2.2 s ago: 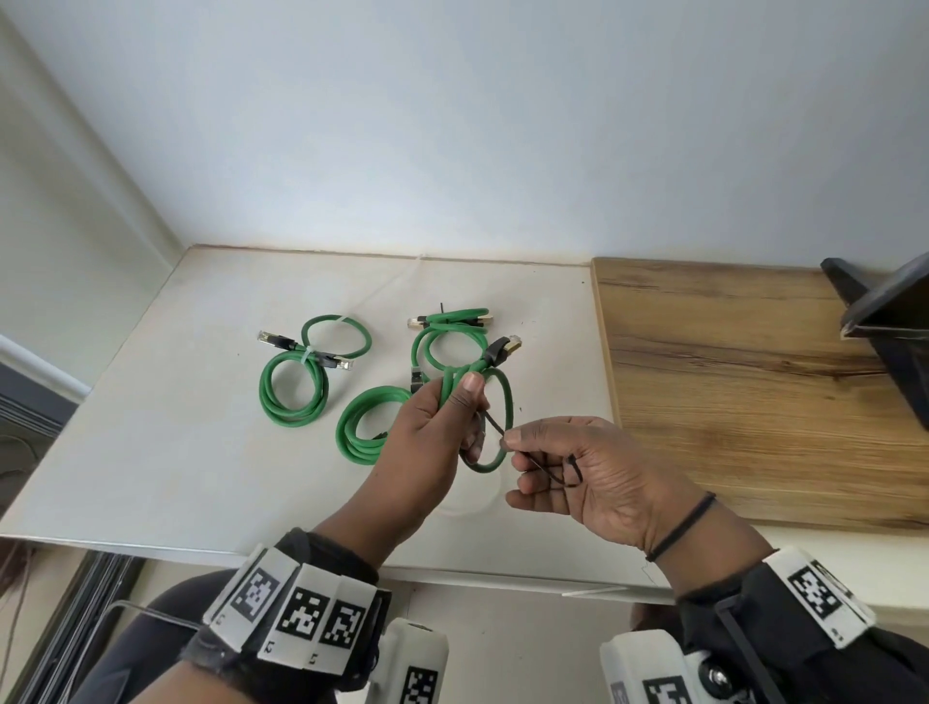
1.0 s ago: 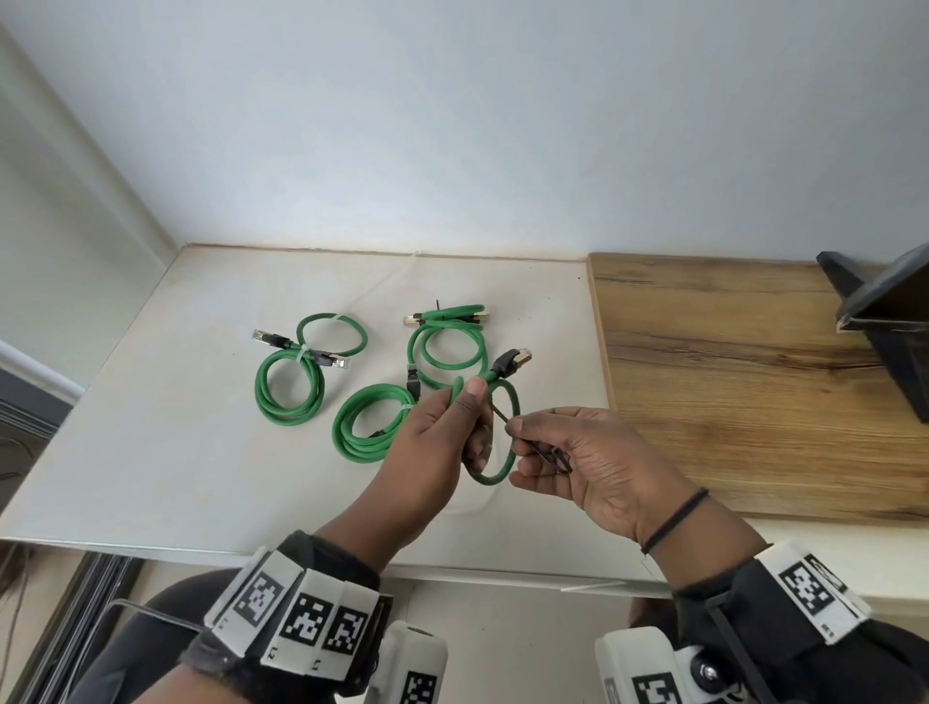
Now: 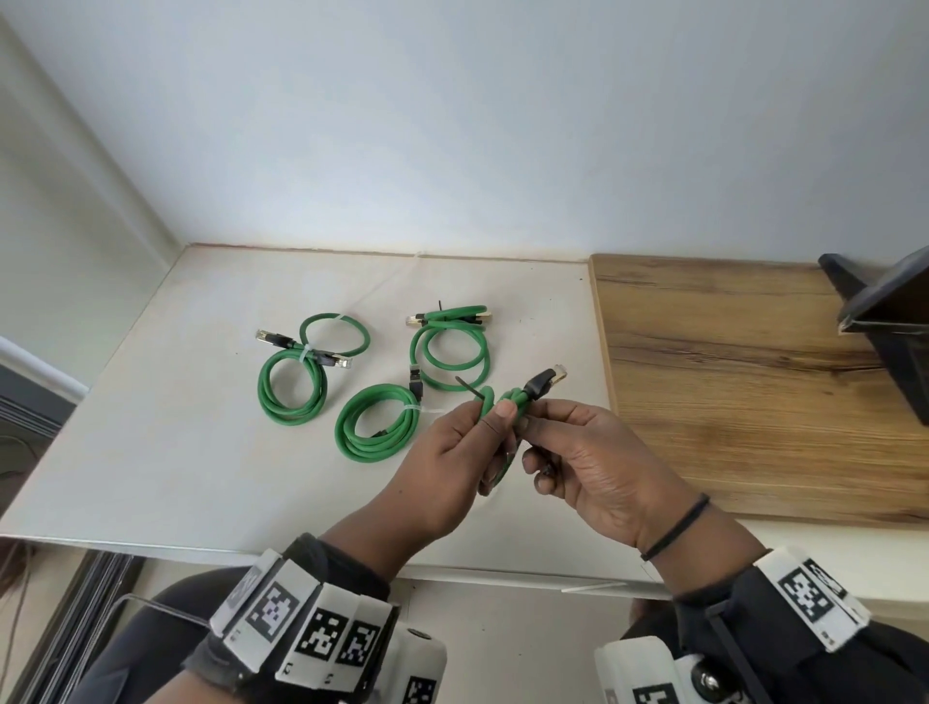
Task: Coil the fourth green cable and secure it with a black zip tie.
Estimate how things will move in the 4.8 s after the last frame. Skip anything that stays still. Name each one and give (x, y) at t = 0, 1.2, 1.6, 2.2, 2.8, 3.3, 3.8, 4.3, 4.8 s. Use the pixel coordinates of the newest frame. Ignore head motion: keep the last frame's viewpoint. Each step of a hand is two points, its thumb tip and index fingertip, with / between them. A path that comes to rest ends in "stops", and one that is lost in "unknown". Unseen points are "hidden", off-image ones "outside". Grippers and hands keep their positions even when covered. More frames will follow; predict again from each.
black zip tie: (520, 435) (528, 446) (531, 426) (525, 419) (532, 412) (522, 411) stops
left hand: (509, 405)/(509, 450) (503, 396)/(480, 398) (493, 397)/(477, 398) (513, 410)/(497, 411) (521, 420)/(506, 418) stops
right hand: (506, 424)/(504, 424) (507, 419)/(500, 414) (509, 414)/(493, 419) (534, 396)/(524, 390) (537, 381)/(530, 377) (533, 383)/(526, 378) stops

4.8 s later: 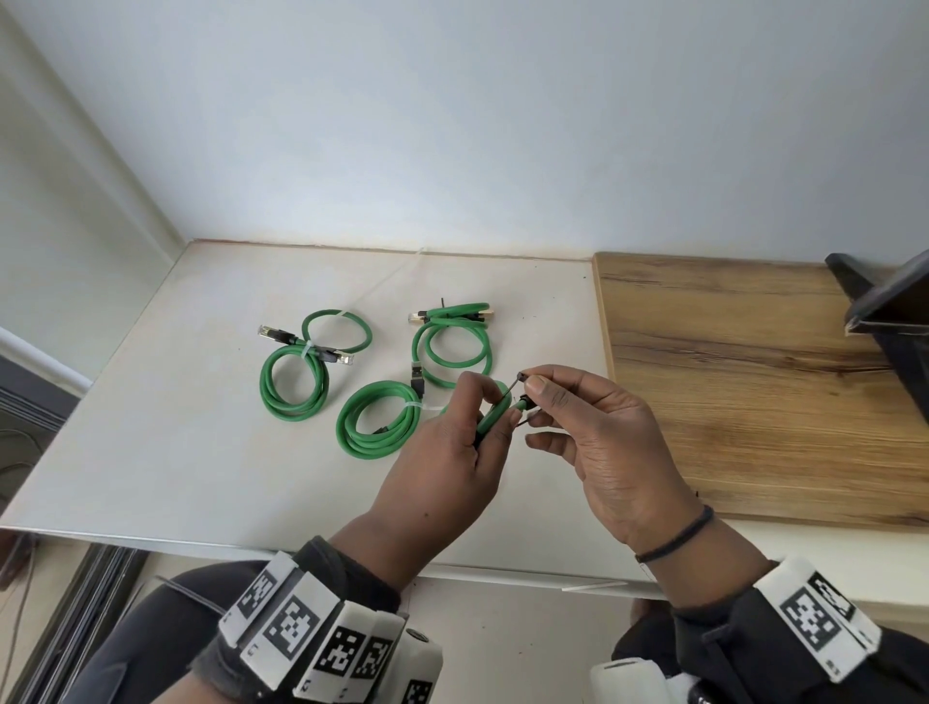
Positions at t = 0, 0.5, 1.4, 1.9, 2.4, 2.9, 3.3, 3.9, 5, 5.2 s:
green coiled cable: (492, 415) (492, 416) (501, 423) (503, 432) (525, 453) (521, 437) (524, 433) (514, 438) (494, 432) (497, 435)
black zip tie: (524, 415) (524, 417) (536, 442) (531, 435) (533, 434) (533, 401) (542, 398) (543, 417) (530, 435) (531, 436)
left hand: (522, 417)/(503, 415) (522, 416)/(503, 414) (533, 430)/(512, 425) (529, 428)/(527, 414) (529, 416)/(533, 419) (509, 403)/(521, 413) (511, 421)/(525, 420) (520, 435)/(525, 441) (521, 435)/(525, 439) (521, 442)/(527, 440)
right hand: (535, 386)/(523, 373) (528, 389)/(522, 377) (526, 398)/(518, 395) (532, 397)/(524, 405) (529, 408)/(520, 411) (539, 393)/(534, 394) (547, 386)/(541, 393) (560, 406)/(546, 409) (528, 435)/(537, 464) (542, 436)/(567, 443)

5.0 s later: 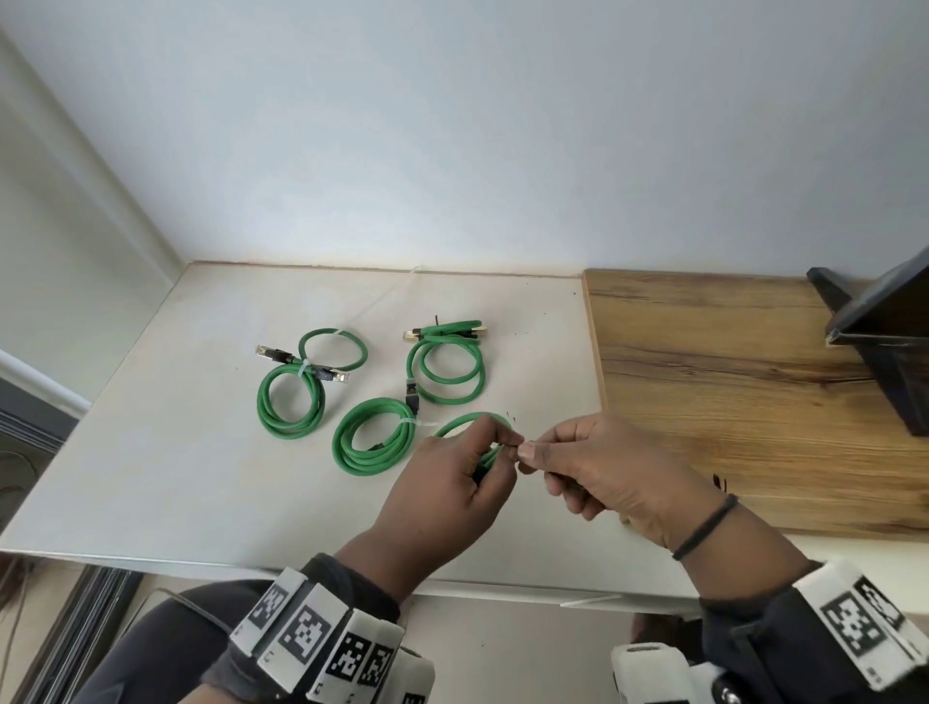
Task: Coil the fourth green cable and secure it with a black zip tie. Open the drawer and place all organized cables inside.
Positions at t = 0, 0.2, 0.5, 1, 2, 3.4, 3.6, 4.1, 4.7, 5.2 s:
green coiled cable: (485, 447) (487, 451) (480, 442) (470, 444) (498, 416) (514, 427) stops
black zip tie: (518, 450) (519, 451) (513, 443) (501, 442) hidden hidden hidden (587, 467) stops
left hand: (510, 450)/(514, 453) (511, 457)/(516, 455) (508, 444)/(513, 443) (494, 445)/(502, 443) (484, 417)/(478, 389) (478, 464)/(464, 413) (483, 460)/(470, 420) (517, 550)/(508, 502) (573, 471)/(586, 476) (588, 581)/(608, 589)
right hand: (517, 450)/(526, 478) (531, 451)/(554, 457) (522, 443)/(552, 452) (505, 440)/(516, 479) (524, 425)/(517, 435) (519, 444)/(556, 397) (504, 479)/(557, 405) (803, 525)/(799, 459) (793, 444)/(785, 454) (851, 546)/(843, 548)

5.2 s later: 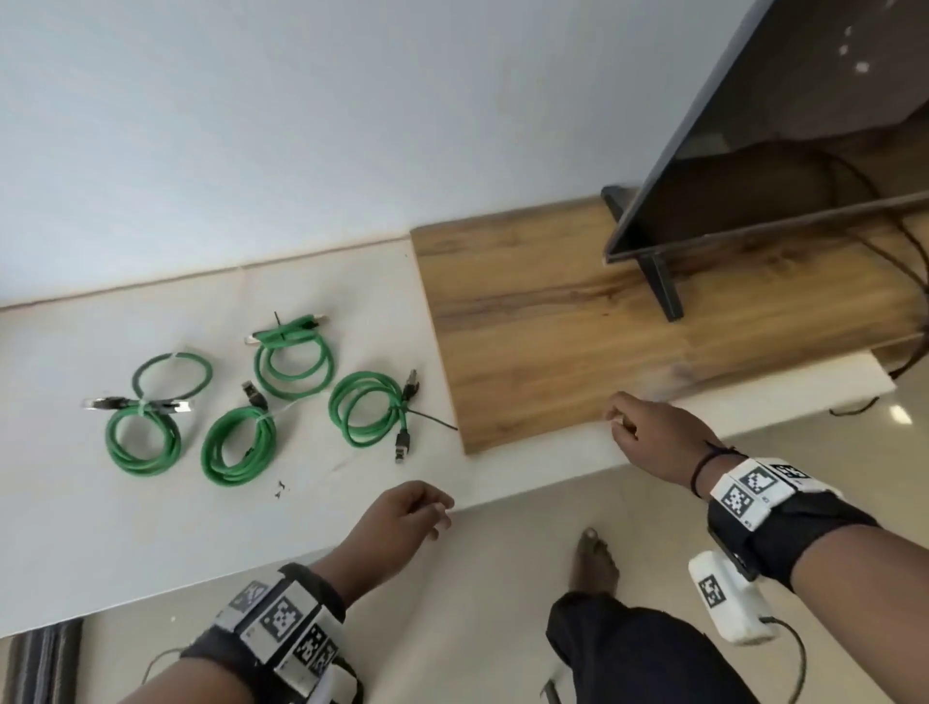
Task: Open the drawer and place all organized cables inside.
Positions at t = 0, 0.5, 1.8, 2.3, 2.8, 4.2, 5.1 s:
white drawer: (682, 453) (682, 453) (614, 471) (598, 491) (650, 488) (685, 534) (666, 554)
left hand: (437, 511)/(450, 513) (510, 591)/(513, 591) (489, 525)/(493, 504) (488, 533)/(490, 518) (460, 635)/(452, 614) (572, 659)/(573, 662) (248, 481)/(242, 464)
right hand: (618, 424)/(614, 427) (705, 535)/(698, 514) (616, 488)/(613, 475) (605, 486)/(604, 473) (701, 519)/(700, 518) (798, 597)/(790, 612) (423, 420)/(442, 412)

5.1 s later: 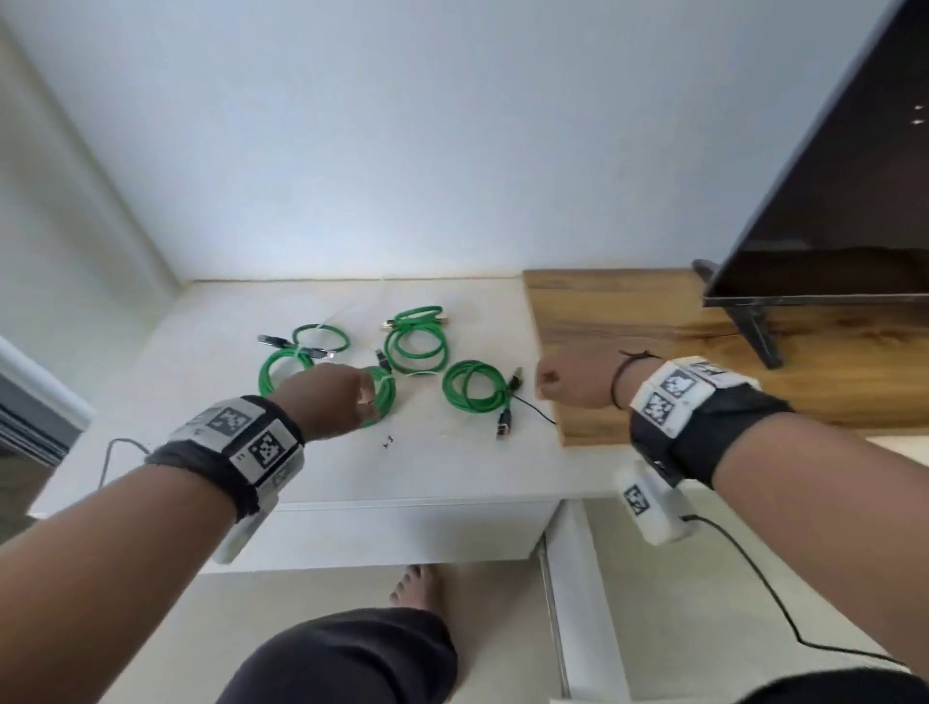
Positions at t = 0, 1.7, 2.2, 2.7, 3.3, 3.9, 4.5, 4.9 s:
green coiled cable: (476, 386) (847, 564) (835, 563) (825, 562) (832, 586) stops
green tightly coiled cable: (377, 392) (780, 571) (729, 564) (715, 575) stops
green loosely coiled cable: (417, 340) (417, 340) (417, 340) (417, 340) (417, 340) (417, 340) (406, 346) (410, 359)
green double-loop coiled cable: (298, 359) (298, 359) (298, 359) (298, 359) (298, 359) (298, 359) (306, 375) (317, 382)
left hand: (378, 412)/(372, 402) (800, 601)/(758, 575) (748, 593)/(722, 558) (734, 609)/(718, 582) (757, 555)/(734, 525) (340, 384)/(339, 343) (299, 376)/(310, 340) (313, 356)/(307, 347)
right hand: (537, 389)/(551, 392) (884, 588)/(885, 577) unknown

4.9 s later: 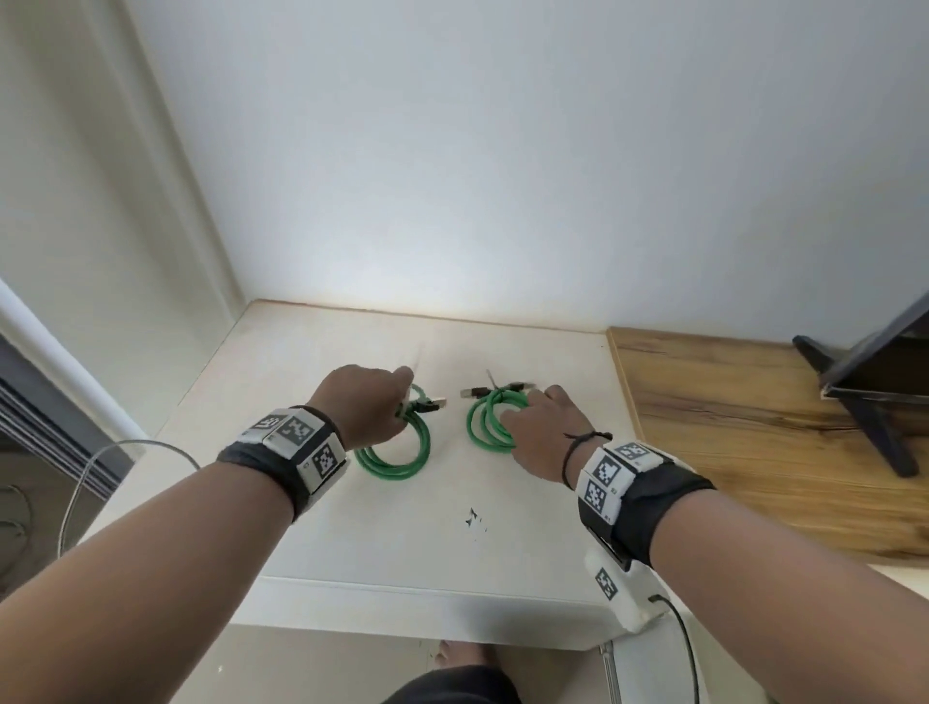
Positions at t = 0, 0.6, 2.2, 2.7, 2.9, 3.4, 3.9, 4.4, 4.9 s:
green loosely coiled cable: (496, 417) outside (846, 672) (866, 678) (875, 681) (902, 689) stops
green double-loop coiled cable: (396, 434) (896, 568) outside outside outside outside stops
white drawer: (682, 665) (682, 665) (682, 665) (682, 665) (682, 665) (682, 665) (682, 665) (727, 683) (751, 650)
left hand: (401, 407)/(396, 397) outside/(910, 516) (764, 684)/(758, 685) unknown
right hand: (526, 435)/(517, 430) outside (864, 682)/(843, 637) unknown

